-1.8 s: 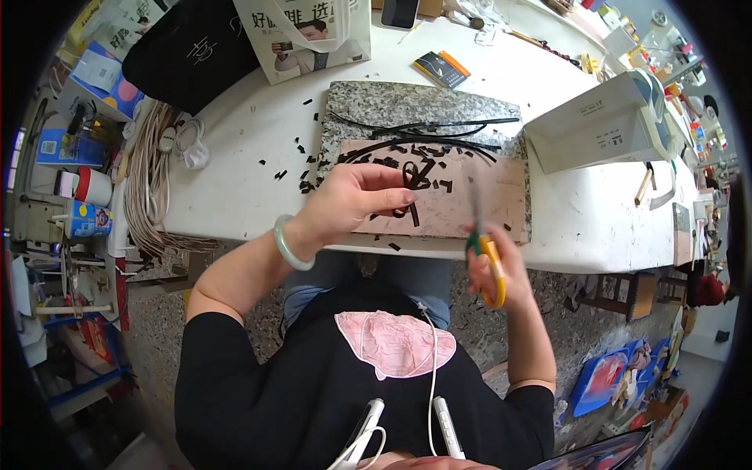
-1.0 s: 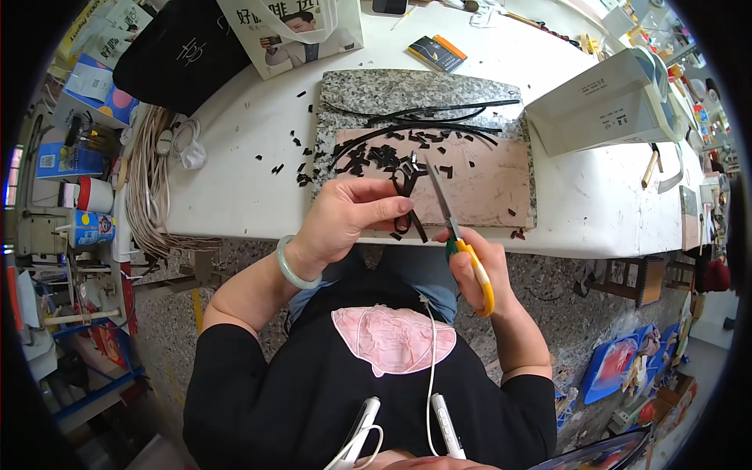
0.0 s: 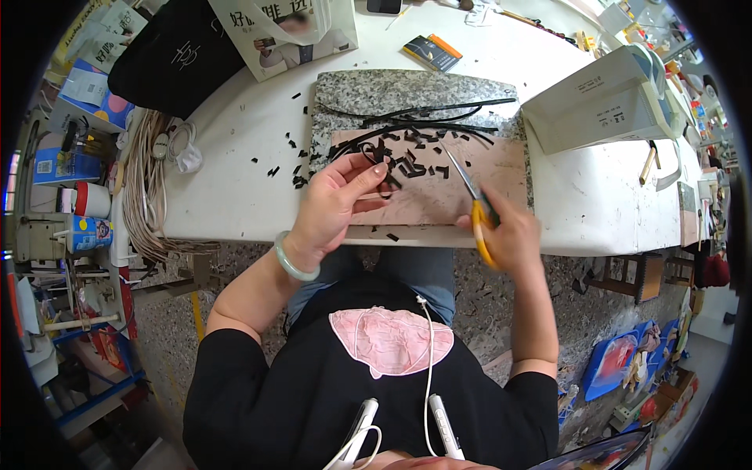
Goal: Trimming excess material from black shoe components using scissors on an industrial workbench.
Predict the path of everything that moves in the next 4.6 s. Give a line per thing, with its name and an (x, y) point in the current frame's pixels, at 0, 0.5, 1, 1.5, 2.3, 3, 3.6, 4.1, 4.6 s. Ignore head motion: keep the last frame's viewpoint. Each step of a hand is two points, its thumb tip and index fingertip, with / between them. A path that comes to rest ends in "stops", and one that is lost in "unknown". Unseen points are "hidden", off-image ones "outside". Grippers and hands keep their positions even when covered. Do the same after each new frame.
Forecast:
scissors with green and yellow handles: (477, 202) (488, 174) stops
black ribbon bow: (380, 162) (572, 115) hidden hidden hidden hidden hidden hidden hidden
black ribbon strip: (439, 107) (439, 107) (440, 109) (423, 134) (405, 173) (436, 227) (420, 192) (422, 192) (417, 197)
left hand: (376, 172)/(382, 163) (466, 132)/(472, 113) (428, 115)/(419, 110) (398, 118)/(404, 111) (400, 196)/(410, 169) (418, 237)/(428, 238) (404, 198)/(412, 186) (405, 199)/(412, 185) (408, 210)/(413, 197)
right hand: (474, 210)/(482, 192) (593, 137)/(600, 113) (489, 100)/(487, 93) (466, 170)/(461, 169) (429, 214)/(424, 193) (442, 195)/(428, 186) (431, 222)/(426, 212) (421, 213)/(425, 215) (425, 196)/(426, 187)

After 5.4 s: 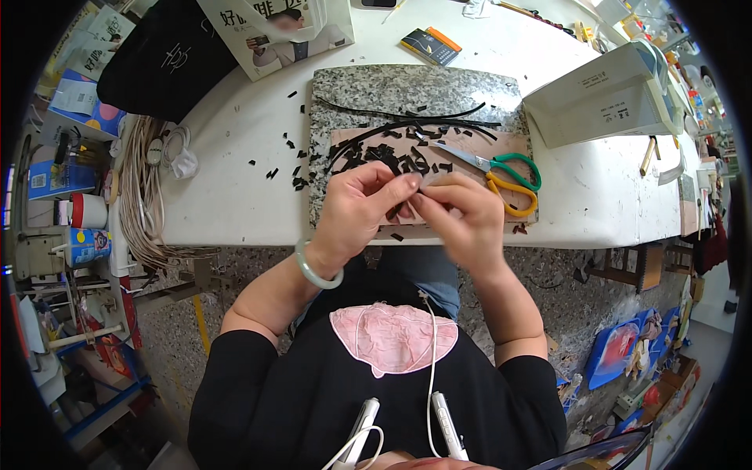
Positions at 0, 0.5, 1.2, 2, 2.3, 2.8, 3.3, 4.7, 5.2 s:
black ribbon strip: (417, 188) (422, 194) (412, 226) (407, 200) (407, 206) (399, 226) (413, 219) (409, 205) (412, 193)
left hand: (412, 188)/(417, 190) (392, 190)/(395, 196) (400, 240)/(400, 234) (388, 216)/(389, 210) (384, 202)/(387, 205) (372, 213)/(391, 218) (394, 202)/(395, 203) (381, 193)/(395, 200) (413, 204)/(419, 195)
right hand: (422, 202)/(417, 204) (444, 193)/(440, 196) (420, 225)/(421, 229) (416, 209)/(416, 214) (419, 214)/(418, 216) (396, 241)/(403, 223) (428, 224)/(427, 200) (440, 201)/(433, 208) (518, 190)/(516, 160)

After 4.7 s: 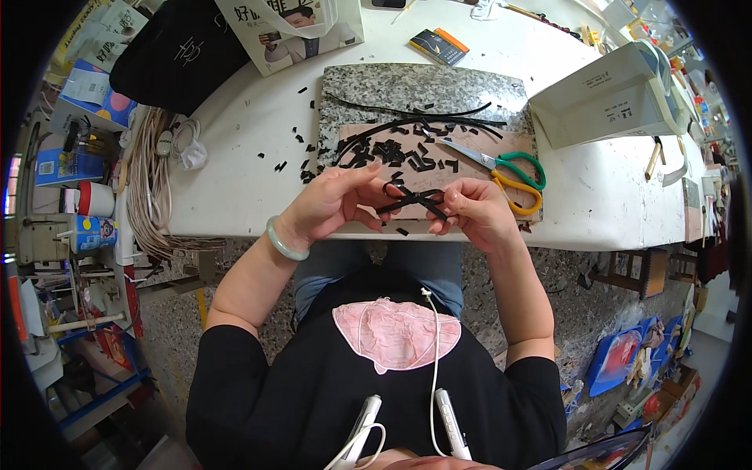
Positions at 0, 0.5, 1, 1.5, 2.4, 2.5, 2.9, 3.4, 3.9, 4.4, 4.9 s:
scissors with green and yellow handles: (495, 166) (495, 167) (461, 232) (460, 236) (456, 239) (457, 239) (493, 190) (489, 172) stops
black ribbon strip: (415, 199) (418, 187) (417, 192) (417, 200) (403, 170) (404, 170) (382, 151) hidden hidden hidden hidden
black ribbon strip: (407, 112) (407, 112) (407, 112) (407, 112) (407, 112) (407, 112) (407, 112) (407, 112) (435, 113) (461, 147) (422, 159)
left hand: (388, 185)/(401, 193) (419, 197)/(425, 189) (419, 205)/(420, 193) (420, 212)/(423, 201) (402, 172)/(402, 167) (402, 172)/(402, 166) (381, 161)/(385, 152) (466, 162)/(479, 136) (412, 111)/(410, 110) (405, 151)/(414, 149) (413, 184)/(415, 168)
right hand: (446, 195)/(439, 202) (523, 189)/(522, 159) (463, 258)/(451, 224) (453, 260)/(446, 230) (452, 264)/(444, 229) (453, 262)/(444, 230) (486, 208)/(497, 181) (547, 147)/(554, 124) (478, 114)/(474, 109) (488, 178)/(479, 174) (437, 194)/(433, 176)

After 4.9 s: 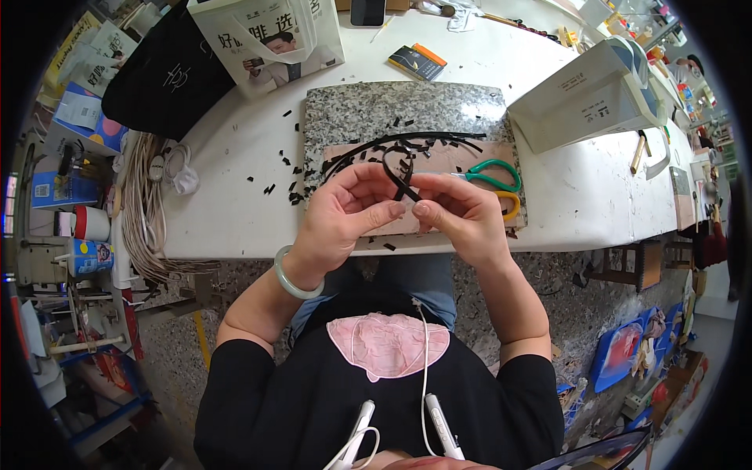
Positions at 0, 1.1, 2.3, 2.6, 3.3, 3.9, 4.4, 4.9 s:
black ribbon strip: (399, 179) (414, 196) (408, 201) (406, 216) (390, 201) (386, 221) (388, 246) (384, 230)
left hand: (394, 202)/(395, 187) (405, 219)/(413, 213) (393, 223)/(399, 206) (397, 220)/(406, 212) (388, 190)/(393, 194) (381, 197)/(381, 196) (385, 259)/(390, 251) (373, 238)/(379, 235)
right hand: (417, 210)/(414, 193) (425, 212)/(416, 205) (413, 213)/(413, 210) (416, 186)/(412, 177) (409, 203)/(412, 210) (422, 214)/(424, 214) (401, 247)/(408, 252) (403, 230)/(402, 231)

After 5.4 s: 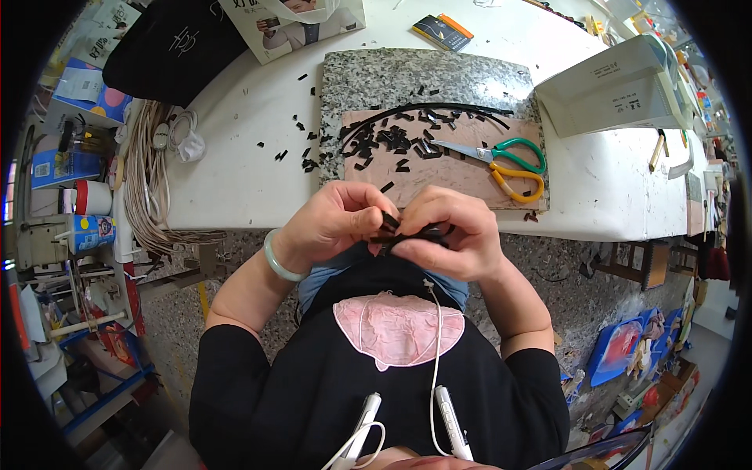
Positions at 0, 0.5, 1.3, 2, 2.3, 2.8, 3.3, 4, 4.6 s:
scissors with green and yellow handles: (493, 159) (493, 159) (493, 159) (493, 159) (493, 159) (493, 159) (493, 158) (460, 215) (454, 227)
black ribbon strip: (398, 235) (405, 254) (407, 249) (413, 195) (413, 196) (410, 197) (411, 167) (405, 176) (407, 198)
left hand: (383, 219)/(387, 224) (386, 239)/(372, 255) (380, 226)/(379, 252) (409, 204)/(408, 201) (413, 203)/(412, 210) (411, 206)/(403, 216) (420, 166)/(422, 180) (405, 185)/(410, 173) (404, 201)/(411, 189)
right hand: (404, 242)/(409, 230) (409, 272)/(415, 268) (412, 263)/(421, 258) (433, 194)/(431, 180) (429, 204)/(428, 209) (432, 208)/(438, 213) (531, 162)/(531, 154) (452, 256)/(454, 196) (455, 263)/(437, 217)

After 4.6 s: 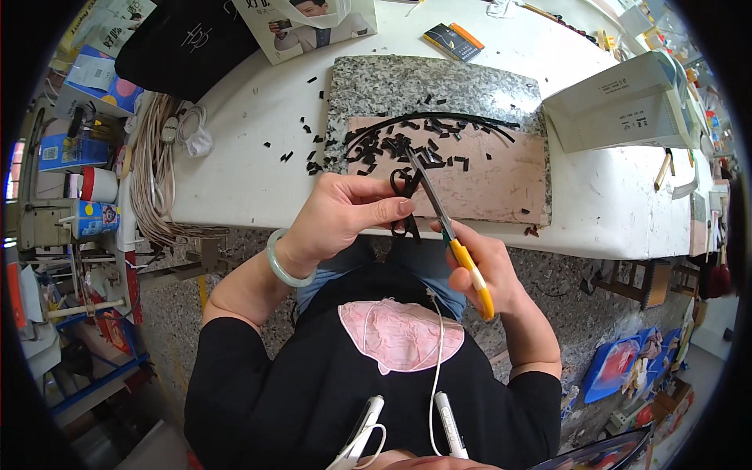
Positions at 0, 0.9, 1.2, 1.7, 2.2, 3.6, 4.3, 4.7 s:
scissors with green and yellow handles: (452, 237) (478, 232) (504, 169) stops
black ribbon strip: (407, 206) (402, 160) (446, 153) (682, 88) hidden hidden hidden hidden
black ribbon strip: hidden hidden hidden (461, 116) (468, 113) (426, 179) (422, 188) (427, 194)
left hand: (404, 209)/(412, 197) (395, 157)/(403, 152) (436, 168)/(439, 157) (454, 105)/(453, 95) (449, 109)/(452, 103) (411, 196)/(423, 189) (405, 194)/(416, 181) (410, 198)/(422, 186)
right hand: (450, 274)/(437, 227) (459, 249)/(461, 230) (516, 183)/(514, 157) unknown

